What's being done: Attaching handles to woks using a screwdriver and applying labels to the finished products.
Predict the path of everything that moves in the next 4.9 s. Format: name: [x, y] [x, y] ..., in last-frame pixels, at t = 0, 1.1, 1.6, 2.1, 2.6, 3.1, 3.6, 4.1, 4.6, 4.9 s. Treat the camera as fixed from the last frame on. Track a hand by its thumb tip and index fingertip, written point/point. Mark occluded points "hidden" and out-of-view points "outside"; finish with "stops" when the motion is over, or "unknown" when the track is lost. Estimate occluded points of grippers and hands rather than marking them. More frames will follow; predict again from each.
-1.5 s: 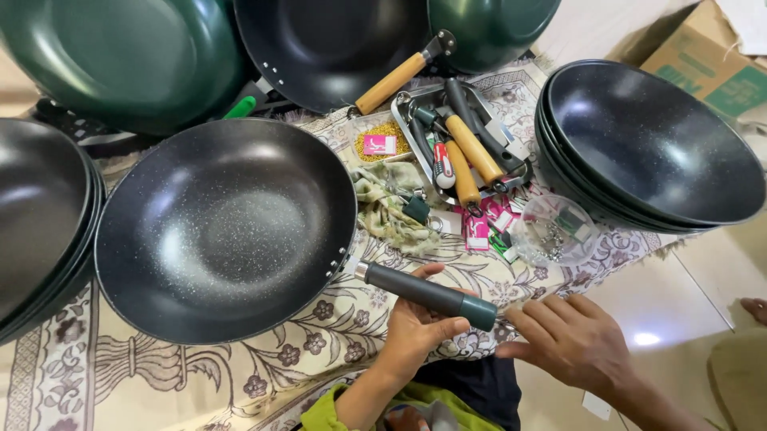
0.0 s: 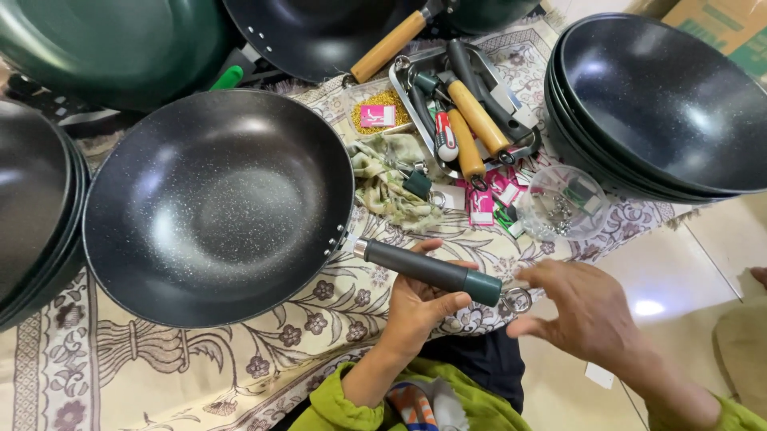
left hand: [469, 299]/[443, 246] [467, 294]/[440, 247] [469, 289]/[441, 242] [467, 290]/[437, 243] [373, 250]/[389, 233] [484, 296]/[475, 259] [477, 290]/[462, 252] [476, 292]/[461, 255] [461, 281]/[452, 248] [470, 293]/[454, 247]
right hand: [509, 334]/[521, 279] [511, 279]/[511, 319] [518, 277]/[520, 329] [512, 298]/[518, 282] [521, 278]/[517, 316] [523, 278]/[524, 322] [510, 314]/[526, 283] [518, 275]/[514, 294] [485, 301]/[479, 261] [489, 297]/[483, 259]

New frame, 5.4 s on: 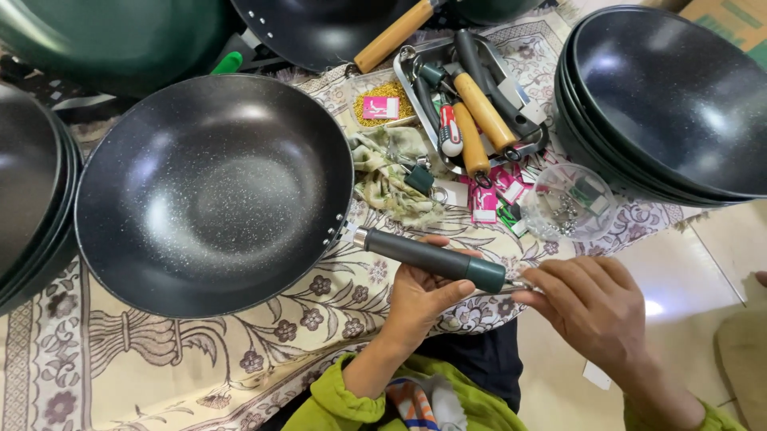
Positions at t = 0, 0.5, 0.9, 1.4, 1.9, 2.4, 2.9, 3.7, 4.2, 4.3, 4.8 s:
right hand: [512, 296]/[529, 276] [518, 319]/[523, 272] [526, 268]/[515, 317] [518, 275]/[518, 313] [518, 276]/[515, 310] [512, 277]/[516, 312] [507, 287]/[521, 287] [512, 268]/[514, 319] [519, 260]/[529, 327] [516, 261]/[524, 326] [492, 309]/[515, 272]

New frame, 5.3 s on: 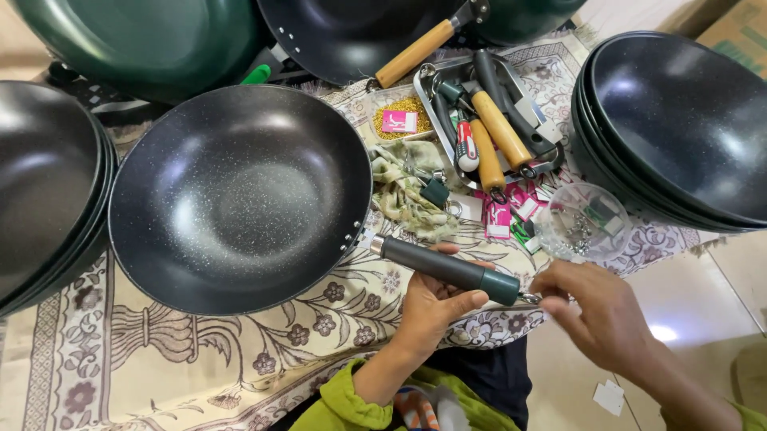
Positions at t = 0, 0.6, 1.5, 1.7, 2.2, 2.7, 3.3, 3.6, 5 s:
metal hanging ring screw: [532, 298] [529, 299] [531, 298] [531, 297] [530, 297] [512, 287] stops
pink and white label tag: [399, 122] [399, 122] [399, 122] [399, 122] [399, 122] [399, 122] [388, 118] [378, 97] [363, 66]
left hand: [485, 296]/[458, 253] [484, 297]/[459, 253] [486, 294]/[460, 251] [485, 292]/[460, 251] [481, 294]/[465, 248] [394, 138]/[397, 100] [379, 111]/[380, 113] [380, 99]/[376, 80] [353, 58]/[352, 54]
right hand: [545, 302]/[535, 297] [530, 285]/[525, 324] [529, 280]/[522, 322] [530, 277]/[523, 321] [531, 277]/[526, 316] [450, 143]/[459, 134] [386, 130]/[396, 111] [392, 111]/[394, 105] [389, 75]/[390, 73]

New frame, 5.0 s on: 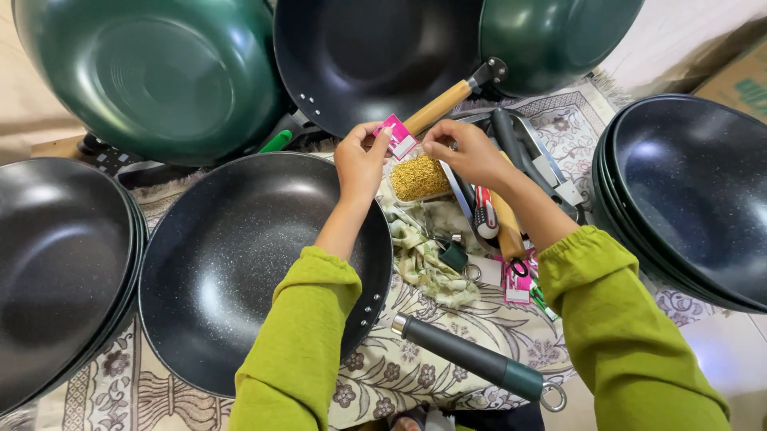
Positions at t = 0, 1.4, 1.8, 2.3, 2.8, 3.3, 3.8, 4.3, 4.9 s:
pink and white label tag: [397, 136] outside outside outside outside outside outside [413, 429] [403, 429]
left hand: [387, 130]/[385, 124] [414, 422]/[412, 395] outside/[427, 416] [405, 427]/[416, 407] [398, 413]/[401, 407] [400, 417]/[404, 409] [404, 415]/[405, 410] [402, 421]/[406, 411] [404, 427]/[391, 400]
right hand: [424, 148]/[425, 144] outside [422, 428]/[417, 424] [420, 412]/[418, 405] [418, 403]/[400, 403] [407, 411]/[403, 403] [411, 419]/[405, 406] [408, 410]/[411, 404] [406, 409]/[405, 404]

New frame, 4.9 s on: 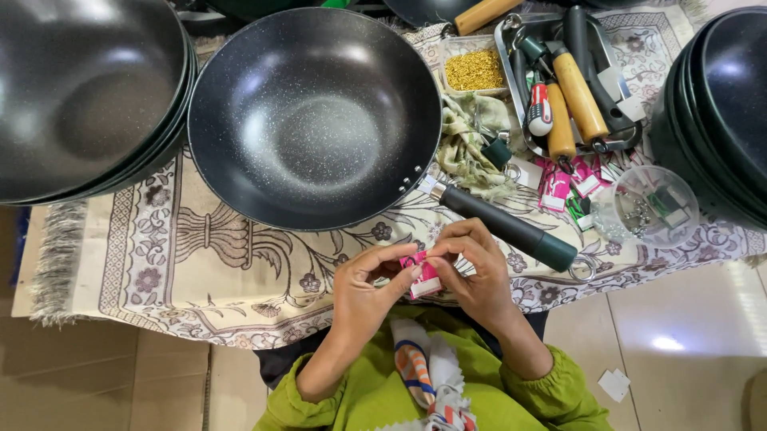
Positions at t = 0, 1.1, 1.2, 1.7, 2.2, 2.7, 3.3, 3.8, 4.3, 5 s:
pink and white label tag: [422, 274] [423, 282] [422, 282] [419, 283] [417, 283] [420, 280] [422, 292] [425, 287] [427, 291] [427, 284]
right hand: [430, 253]/[429, 250] [430, 264]/[429, 259] [427, 264]/[430, 259] [425, 267]/[429, 263] [420, 266]/[425, 268] [425, 272]/[433, 268] [427, 275]/[430, 274] [431, 273]/[434, 270] [427, 276]/[430, 273] [430, 275]/[430, 256]

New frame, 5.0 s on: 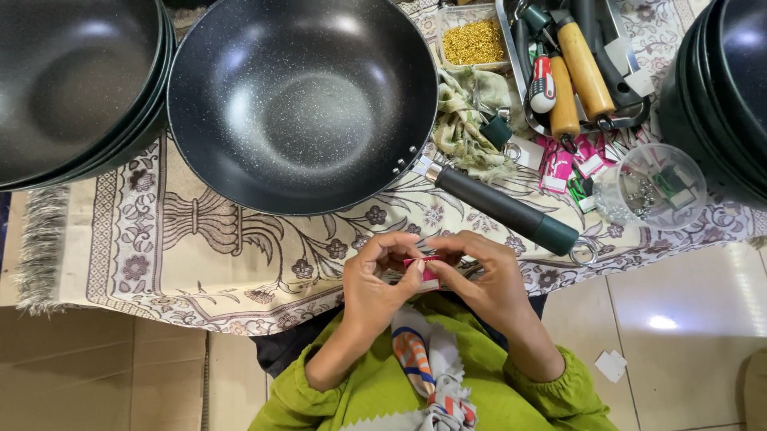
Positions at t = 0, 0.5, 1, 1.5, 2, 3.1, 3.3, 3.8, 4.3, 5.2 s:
pink and white label tag: [424, 272] [426, 270] [436, 287] [436, 287] [440, 279] [437, 279] [436, 278] [426, 268] [420, 252] [426, 253]
left hand: [424, 263]/[416, 239] [421, 260]/[419, 245] [435, 271]/[427, 246] [434, 272]/[427, 246] [436, 268]/[427, 233] [440, 263]/[430, 239] [436, 261]/[428, 242] [417, 248]/[402, 233] [405, 236]/[392, 227] [419, 241]/[408, 236]
right hand: [428, 262]/[427, 242] [431, 256]/[433, 247] [434, 266]/[436, 261] [437, 271]/[435, 266] [440, 262]/[440, 255] [440, 267]/[439, 257] [438, 264]/[438, 252] [434, 261]/[433, 243] [437, 251]/[435, 230] [425, 255]/[423, 236]

